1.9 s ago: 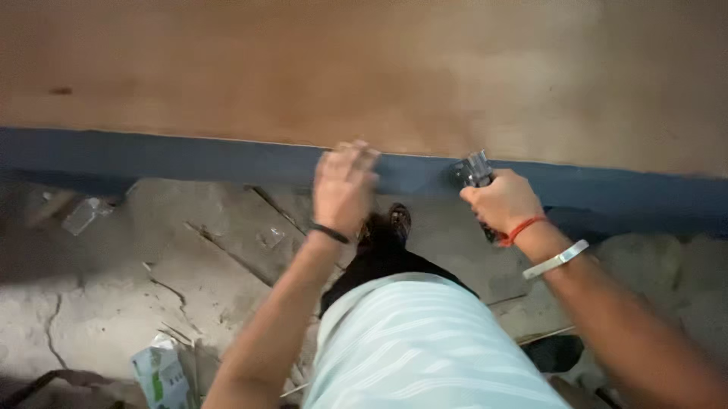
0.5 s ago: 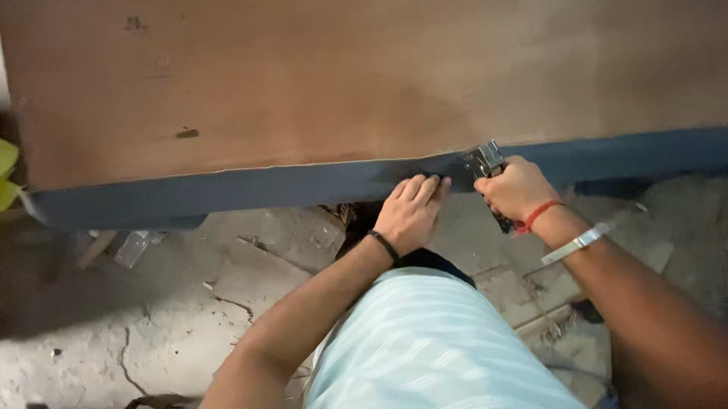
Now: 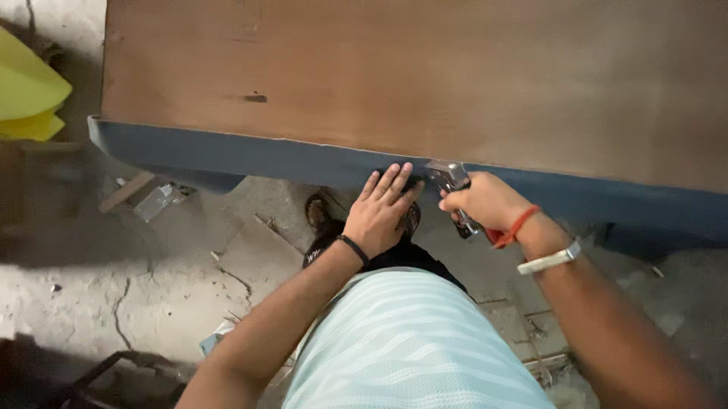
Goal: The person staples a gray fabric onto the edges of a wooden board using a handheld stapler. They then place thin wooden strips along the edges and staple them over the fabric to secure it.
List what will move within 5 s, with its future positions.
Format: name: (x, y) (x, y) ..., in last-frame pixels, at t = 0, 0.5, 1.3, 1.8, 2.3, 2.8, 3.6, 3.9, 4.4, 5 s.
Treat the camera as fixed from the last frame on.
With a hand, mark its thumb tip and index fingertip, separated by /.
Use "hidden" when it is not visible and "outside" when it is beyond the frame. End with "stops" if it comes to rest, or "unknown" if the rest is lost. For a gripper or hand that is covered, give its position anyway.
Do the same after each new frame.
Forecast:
metal staple gun with red grip: (454, 187) (450, 202) (347, 176) (261, 160) (247, 147) (333, 189) (589, 320) (665, 369) outside outside
gray fabric: (381, 170) (348, 177) (321, 175) (258, 158) (237, 152) (303, 163) (561, 207) (668, 233) outside outside
left hand: (400, 215)/(419, 182) (318, 187)/(325, 153) (290, 204)/(307, 171) (232, 185)/(238, 158) (228, 186)/(233, 162) (198, 171)/(210, 156) (496, 234)/(514, 187) (577, 258)/(616, 215) outside outside
right hand: (443, 204)/(447, 204) (431, 211)/(440, 212) (334, 185)/(347, 203) (253, 179)/(264, 184) (236, 167)/(254, 174) (316, 208)/(324, 195) (576, 317)/(574, 299) (656, 368)/(643, 351) outside outside

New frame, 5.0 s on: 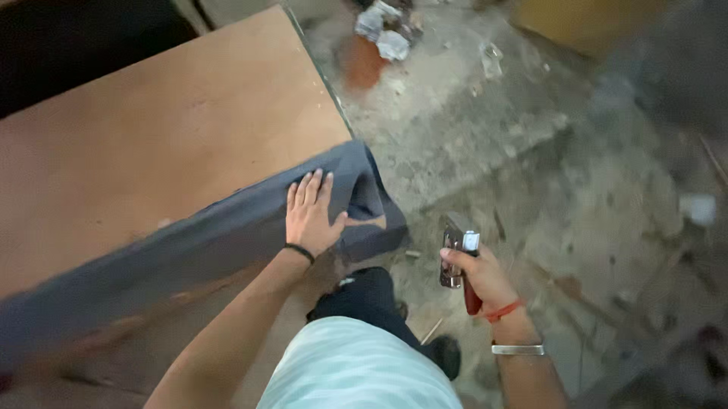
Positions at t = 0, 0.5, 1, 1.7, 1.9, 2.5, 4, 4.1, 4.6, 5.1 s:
metal staple gun with red grip: (460, 257) (450, 126) (393, 79) (334, 117) (323, 118) (294, 118) (312, 154) (311, 156) (329, 157) (322, 167)
gray fabric: (250, 222) (256, 192) (247, 184) (263, 191) (269, 175) (249, 174) (269, 197) (271, 198) (290, 207) (289, 209)
left hand: (344, 212)/(329, 172) (358, 150)/(353, 150) (335, 158)/(323, 152) (326, 171)/(318, 177) (321, 169)/(313, 160) (304, 162)/(292, 153) (316, 187)/(302, 179) (318, 189)/(309, 185) (326, 191)/(316, 184) (327, 189)/(315, 184)
right hand: (447, 253)/(446, 248) (438, 129)/(434, 133) (394, 82)/(385, 97) (354, 122)/(325, 126) (343, 125)/(315, 123) (311, 109)/(289, 110) (322, 146)/(304, 148) (321, 146)/(306, 146) (342, 149)/(324, 150) (329, 160)/(317, 160)

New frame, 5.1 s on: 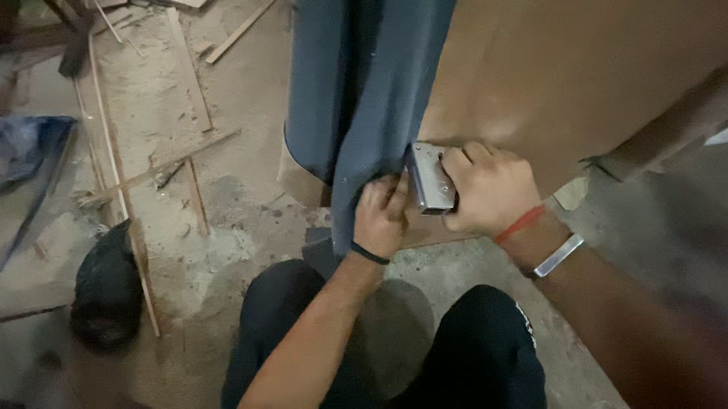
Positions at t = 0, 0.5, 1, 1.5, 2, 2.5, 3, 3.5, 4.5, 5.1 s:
metal staple gun with red grip: (433, 177) (442, 225) (429, 209) (465, 246) (429, 247) (421, 235) (430, 263) (421, 262) (424, 282) (408, 274)
gray fabric: (366, 108) (361, 130) (359, 145) (356, 152) (348, 171) (348, 173) (341, 193) (337, 199) (330, 216) (325, 221)
left hand: (396, 204)/(407, 172) (385, 235)/(396, 204) (388, 226)/(399, 201) (368, 249)/(372, 230) (379, 257)/(387, 232) (381, 258)/(389, 231) (374, 273)/(384, 252) (376, 263)/(383, 248) (378, 270)/(382, 263) (378, 276)/(383, 262)
right hand: (448, 197)/(451, 167) (456, 257)/(457, 221) (429, 239)/(432, 205) (479, 268)/(476, 243) (437, 275)/(433, 242) (420, 261)/(422, 237) (434, 281)/(431, 257) (419, 277)/(417, 257) (425, 301)/(424, 276) (404, 290)/(402, 265)

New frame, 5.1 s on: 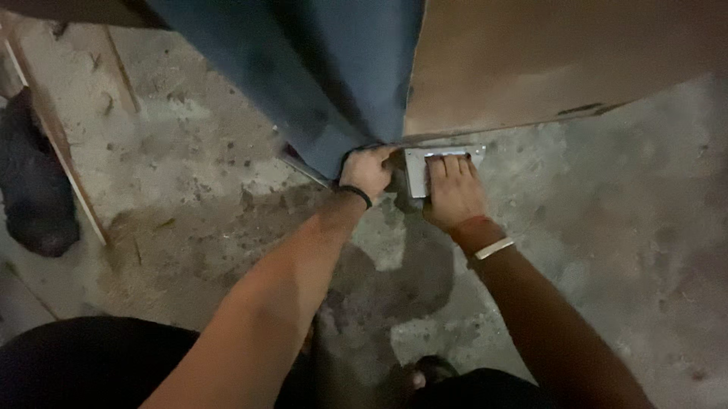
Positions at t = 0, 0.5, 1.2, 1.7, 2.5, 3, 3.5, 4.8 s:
gray fabric: (321, 74) (328, 79) (316, 61) (313, 62) outside stops
left hand: (388, 163)/(398, 142) (390, 182)/(392, 162) (389, 151)/(392, 137) (373, 156)/(380, 137) (491, 256)/(490, 214) unknown
right hand: (424, 190)/(425, 149) (411, 171)/(417, 148) (439, 178)/(440, 150) (423, 179)/(429, 145) unknown

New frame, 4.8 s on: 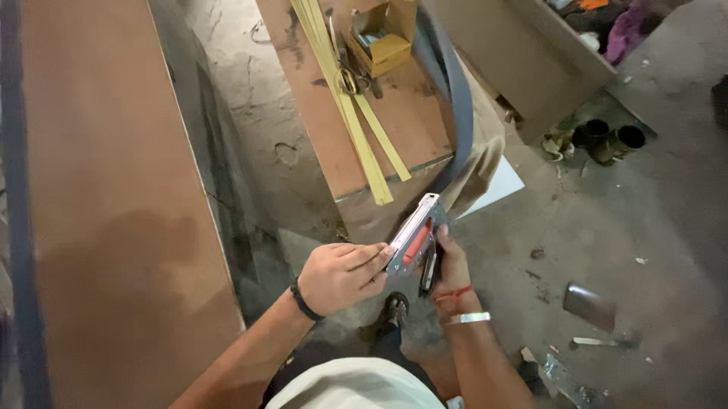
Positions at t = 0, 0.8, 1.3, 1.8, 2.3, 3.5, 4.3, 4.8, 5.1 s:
metal staple gun with red grip: (416, 239) (435, 181) (419, 178) (421, 193) (417, 195) (420, 198) (425, 190) stops
long bluish strip of staples: hidden hidden hidden hidden hidden (417, 126) (396, 113) (386, 95) (386, 95)
short strip of staples: hidden hidden hidden hidden hidden hidden (411, 126) (416, 117) (432, 142)
left hand: (382, 268)/(388, 255) (345, 148)/(348, 145) (385, 68)/(398, 63) (389, 67)/(400, 66) (361, 76)/(366, 76) (396, 136)/(414, 130) (391, 121)/(402, 106) (426, 124)/(423, 118) (434, 143)/(426, 142)
right hand: (445, 228)/(423, 224) (461, 164)/(440, 158) (447, 168)/(433, 161) (449, 186)/(439, 181) (447, 189)/(437, 187) (450, 188)/(441, 183) (453, 171)/(436, 167) (464, 177)/(446, 171) (460, 175)/(439, 170)

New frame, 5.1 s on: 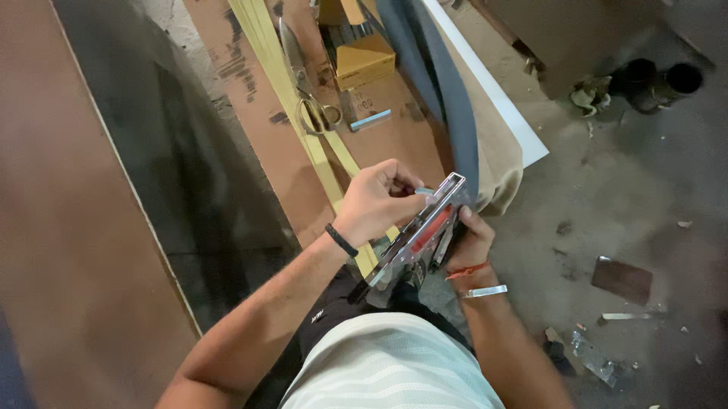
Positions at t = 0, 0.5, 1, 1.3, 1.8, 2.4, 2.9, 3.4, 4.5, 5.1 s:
metal staple gun with red grip: (430, 227) (433, 224) (406, 208) (402, 203) (423, 202) (416, 206) (378, 215) (315, 321) outside outside
thin yellow wooden strip: hidden hidden hidden hidden (305, 130) (294, 135) (169, 217) (81, 345) outside outside
thin yellow wooden strip: hidden hidden hidden hidden (305, 131) (298, 134) (174, 213) (88, 337) outside outside
left hand: (428, 197)/(417, 191) (418, 227)/(417, 196) (341, 182)/(364, 192) (339, 192)/(358, 202) (331, 167)/(309, 164) (315, 167)/(301, 165) (193, 260)/(182, 256) (109, 373)/(107, 378) outside outside
right hand: (468, 210)/(442, 197) (469, 207)/(441, 197) (437, 197)/(426, 185) (417, 191)/(421, 182) (451, 187)/(435, 181) (442, 193)/(424, 181) (400, 196)/(382, 193) (325, 309)/(314, 295) outside outside

